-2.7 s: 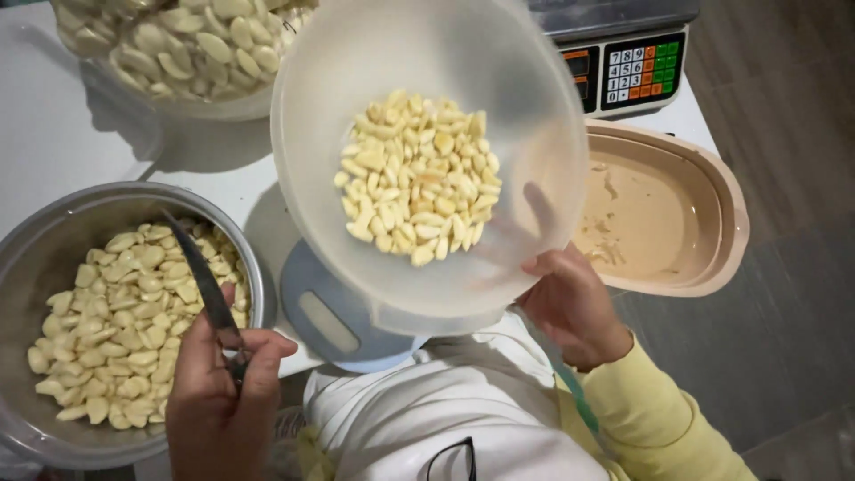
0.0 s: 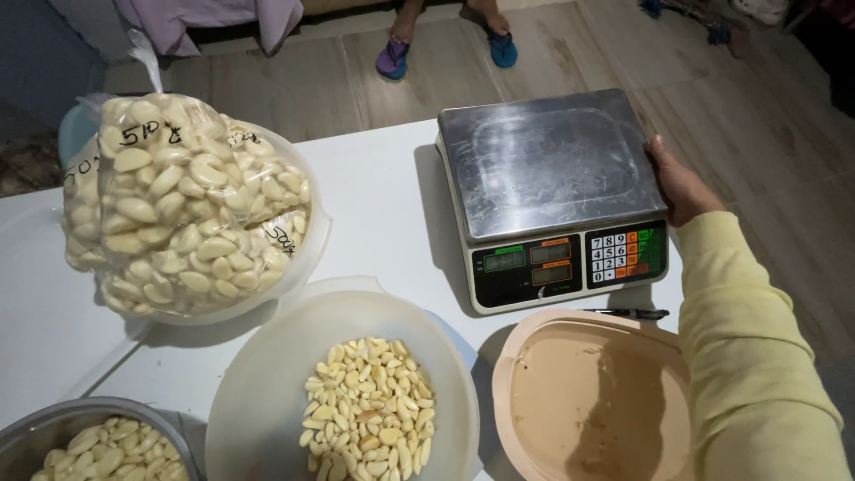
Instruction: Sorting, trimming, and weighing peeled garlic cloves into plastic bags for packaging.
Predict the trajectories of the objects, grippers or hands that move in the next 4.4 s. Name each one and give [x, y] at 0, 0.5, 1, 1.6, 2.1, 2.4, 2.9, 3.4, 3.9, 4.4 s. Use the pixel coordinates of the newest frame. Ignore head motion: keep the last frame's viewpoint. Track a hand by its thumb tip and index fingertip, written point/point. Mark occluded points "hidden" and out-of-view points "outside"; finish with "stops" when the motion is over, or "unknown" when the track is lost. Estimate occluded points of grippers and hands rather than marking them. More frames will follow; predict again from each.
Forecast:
translucent plastic bowl of garlic cloves: hidden hidden [345, 397] [399, 332] [400, 380] [388, 375] [395, 346] [417, 312] [418, 312] [429, 317]
green-handled knife: hidden hidden outside [293, 429] outside outside [269, 473] [295, 415] [276, 392] [15, 295]
peach oval basin of water: [601, 401] [601, 401] [601, 401] [624, 408] [624, 393] stops
right hand: [652, 133]/[625, 167] [677, 146]/[678, 153] [770, 446]/[813, 418] outside/[685, 397] [636, 377]/[644, 351] [599, 364]/[609, 350] [637, 371]/[630, 355] [624, 420]/[624, 391] [631, 420]/[629, 385] [626, 411]/[636, 378]

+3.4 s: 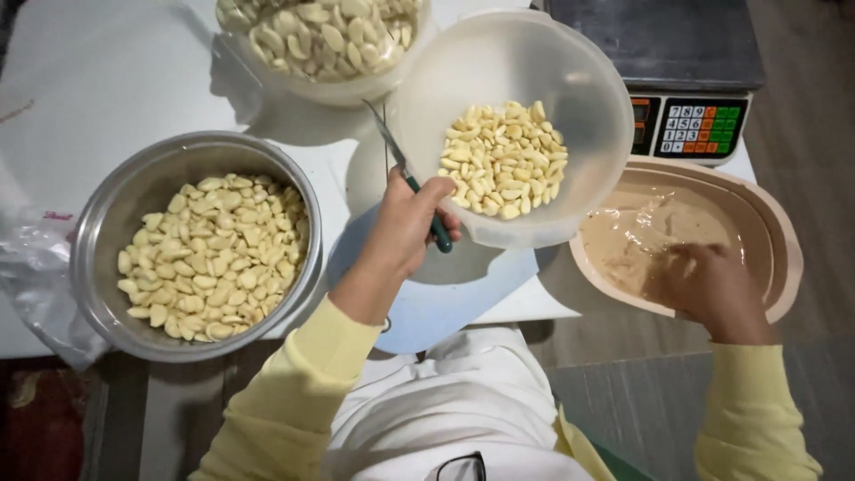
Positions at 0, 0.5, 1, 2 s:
green-handled knife: [407, 174] [388, 161] [191, 23] outside
plastic bowl with bagged garlic: [327, 37] [327, 37] [332, 17] [289, 6]
left hand: [452, 183]/[432, 169] [432, 160]/[410, 155] [215, 38]/[214, 27] outside
right hand: [668, 265]/[669, 251] [675, 264]/[680, 238] [675, 252]/[690, 229] [674, 221]/[690, 203]

